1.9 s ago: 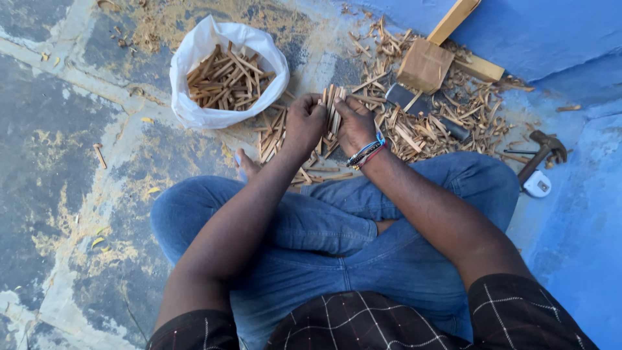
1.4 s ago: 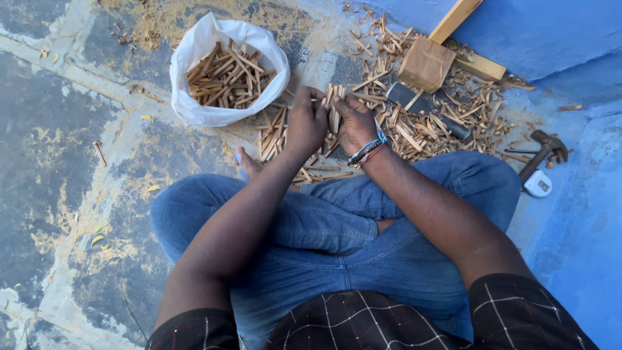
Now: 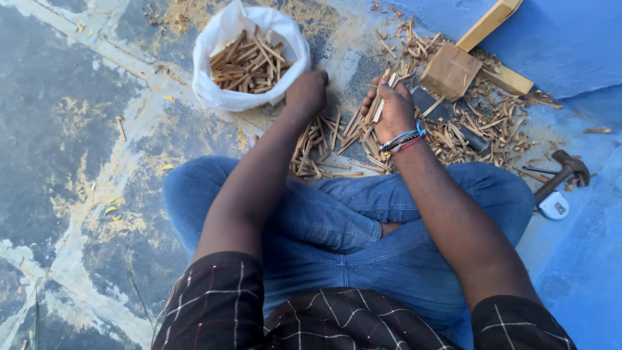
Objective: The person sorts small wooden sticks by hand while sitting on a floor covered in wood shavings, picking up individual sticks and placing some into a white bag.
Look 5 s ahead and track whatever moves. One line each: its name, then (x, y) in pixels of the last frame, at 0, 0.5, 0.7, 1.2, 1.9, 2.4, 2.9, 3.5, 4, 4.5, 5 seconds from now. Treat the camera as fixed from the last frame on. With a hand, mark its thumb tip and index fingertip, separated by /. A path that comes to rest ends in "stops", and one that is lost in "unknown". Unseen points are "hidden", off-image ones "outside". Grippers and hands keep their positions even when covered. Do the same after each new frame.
bundle of short wooden sticks: (382, 96) (388, 94) (386, 92) (373, 96) (406, 78) (402, 78) (355, 104) (351, 95) (348, 91) (344, 126) (345, 90)
few thin wooden sticks: (328, 84) (330, 74) (331, 70) (342, 60) (346, 68) (348, 74) hidden hidden hidden hidden hidden
left hand: (319, 86)/(322, 85) (321, 81)/(318, 76) (331, 78)/(330, 76) (341, 55)/(344, 52) (359, 96)/(353, 94) (355, 78)/(350, 83) (361, 94)/(347, 98) (370, 85)/(353, 79) (372, 86)/(365, 80) (369, 96)/(377, 93) (360, 94)/(360, 87)
right hand: (382, 80)/(376, 82) (387, 77)/(381, 78) (387, 76)/(381, 77) (371, 79)/(365, 79) (412, 61)/(404, 61) (403, 58)/(394, 60) (373, 81)/(345, 91) (389, 87)/(360, 79) (389, 80)/(360, 74) (347, 140)/(347, 77) (388, 86)/(386, 90)

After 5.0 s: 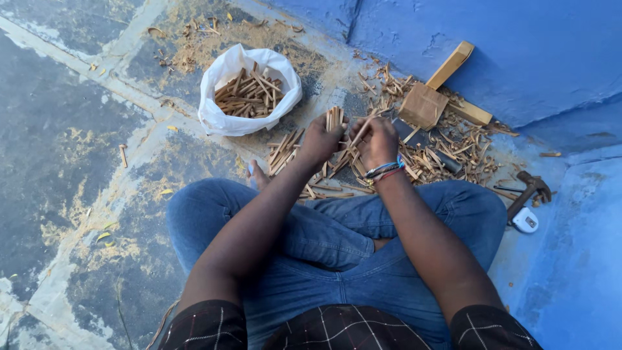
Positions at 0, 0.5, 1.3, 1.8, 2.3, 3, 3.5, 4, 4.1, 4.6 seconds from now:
bundle of short wooden sticks: (334, 122) (333, 124) (270, 98) (258, 93) stops
loose handful of wooden sticks: (286, 153) (286, 153) (286, 153) (282, 155) (301, 168) (308, 160) (317, 162) (320, 160) (317, 157) (318, 147)
left hand: (344, 127)/(343, 122) (342, 126)/(339, 121) (268, 83)/(272, 87) (262, 88)/(263, 86) (307, 164)/(286, 120) (313, 162)/(298, 140) (328, 151)/(316, 138) (336, 161)/(326, 136) (333, 163)/(330, 140) (327, 155)/(326, 132)
right hand: (367, 120)/(365, 124) (364, 118)/(362, 123) (345, 132)/(346, 121) (302, 193)/(277, 181) (329, 174)/(310, 164) (322, 172)/(319, 143) (329, 156)/(323, 146) (338, 144)/(333, 141) (336, 145)/(335, 138) (347, 145)/(343, 136)

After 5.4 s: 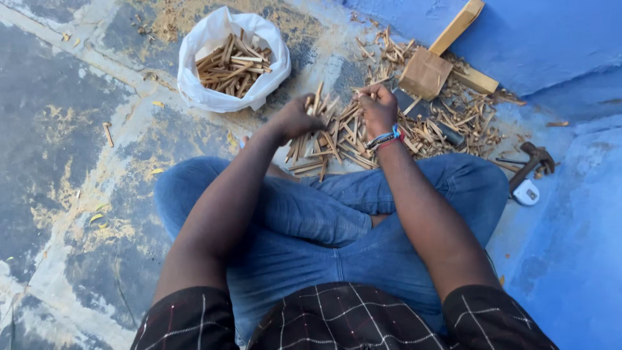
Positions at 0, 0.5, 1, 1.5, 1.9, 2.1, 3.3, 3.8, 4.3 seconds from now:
loose handful of wooden sticks: (314, 117) (310, 98) (307, 95) (304, 92) (311, 100) (313, 100) (318, 100) (316, 104) (314, 102)
pale wooden stick: hidden (323, 114) (324, 111) (347, 109) (343, 111) (340, 110) (344, 114) (339, 114) (338, 112)
left hand: (325, 125)/(323, 103) (322, 102)/(317, 85) (322, 98)/(313, 82) (319, 97)/(309, 82) (325, 107)/(317, 87) (326, 107)/(321, 89) (331, 100)/(329, 92) (326, 97)/(325, 89) (325, 97)/(323, 89)
right hand: (356, 93)/(358, 90) (349, 99)/(338, 102) (337, 100)/(339, 100) (358, 92)/(350, 96) (358, 85)/(344, 88) (356, 87)/(345, 88) (362, 86)/(349, 86) (349, 99)/(343, 86) (350, 97)/(342, 87)

